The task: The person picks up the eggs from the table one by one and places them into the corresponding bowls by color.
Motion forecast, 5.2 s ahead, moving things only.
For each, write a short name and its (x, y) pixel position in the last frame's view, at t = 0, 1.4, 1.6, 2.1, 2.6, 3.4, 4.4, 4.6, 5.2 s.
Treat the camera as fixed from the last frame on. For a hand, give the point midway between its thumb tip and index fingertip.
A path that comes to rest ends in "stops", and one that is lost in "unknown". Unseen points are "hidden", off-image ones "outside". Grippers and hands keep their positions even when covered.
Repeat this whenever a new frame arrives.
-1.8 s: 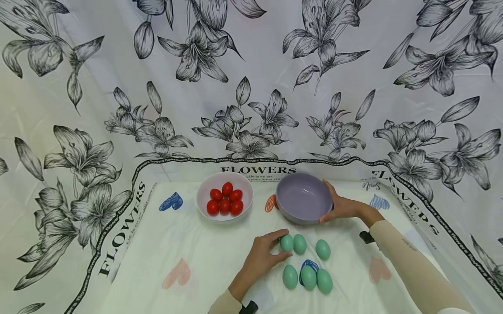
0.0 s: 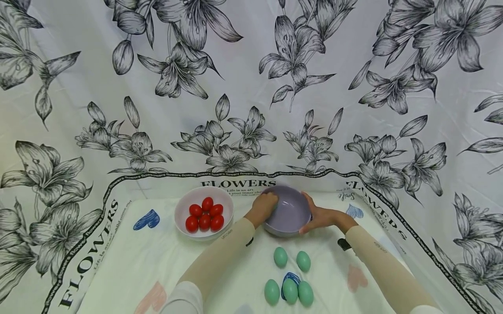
mint green egg: (281, 256) (281, 256) (281, 256) (281, 256) (280, 256) (280, 241) (276, 200) (280, 199) (283, 203)
left hand: (268, 206) (280, 219) (282, 233) (282, 254) (280, 256) (279, 242) (274, 200) (278, 200) (279, 205)

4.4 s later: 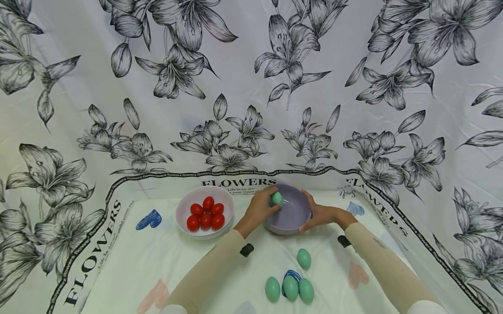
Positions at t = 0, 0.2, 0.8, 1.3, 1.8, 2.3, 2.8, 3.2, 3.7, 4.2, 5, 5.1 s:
mint green egg: (273, 289) (273, 289) (273, 289) (273, 289) (273, 289) (273, 289) (273, 289) (273, 289) (271, 288) (270, 286) (268, 230) (271, 218)
left hand: (274, 198) (278, 198) (279, 203) (275, 207) (276, 206) (276, 200) (270, 246) (278, 278) (276, 288) (275, 288) (272, 232) (274, 220)

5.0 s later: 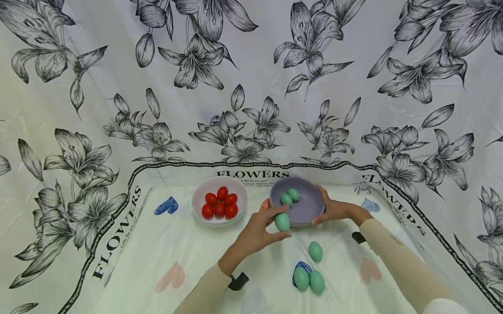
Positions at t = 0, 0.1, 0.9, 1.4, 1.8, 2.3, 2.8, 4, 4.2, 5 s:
mint green egg: (282, 222) (286, 210) (305, 198) (306, 201) stops
left hand: (286, 223) (288, 212) (306, 200) (302, 205) (299, 204) (298, 204) (301, 195) (302, 276) (303, 280) (301, 282)

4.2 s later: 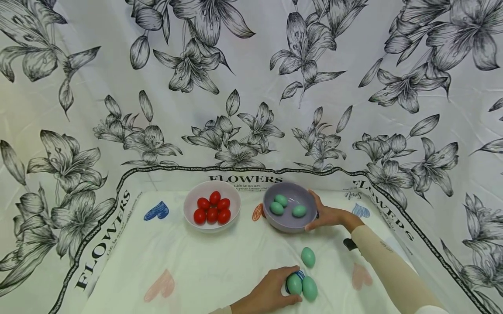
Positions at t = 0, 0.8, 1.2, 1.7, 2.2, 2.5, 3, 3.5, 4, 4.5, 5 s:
mint green egg: (294, 283) (293, 284) (291, 265) (281, 205) (292, 208) (297, 215) (300, 209) (293, 211) (293, 210) (289, 209) (289, 209)
left hand: (296, 285) (295, 287) (291, 266) (280, 208) (292, 211) (297, 218) (296, 213) (286, 214) (289, 212) (297, 204) (309, 243)

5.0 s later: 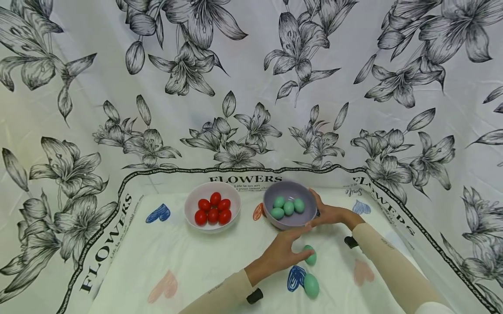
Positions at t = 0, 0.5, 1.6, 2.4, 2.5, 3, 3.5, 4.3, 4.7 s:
mint green egg: (310, 256) (310, 256) (304, 234) (291, 213) (291, 215) stops
left hand: (309, 241) (307, 253) (303, 236) (290, 216) (291, 217) (286, 221) (285, 219) (303, 242) (307, 277)

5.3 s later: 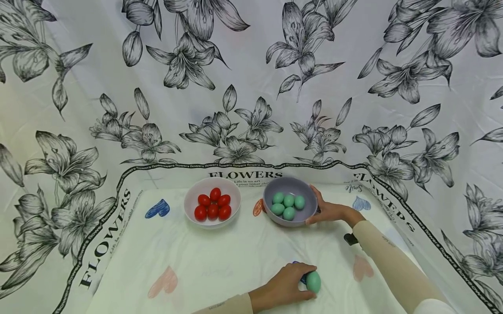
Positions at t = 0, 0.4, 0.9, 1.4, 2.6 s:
mint green egg: (313, 282) (313, 282) (303, 244) (298, 203) (302, 216)
left hand: (312, 284) (313, 284) (303, 246) (297, 206) (298, 215)

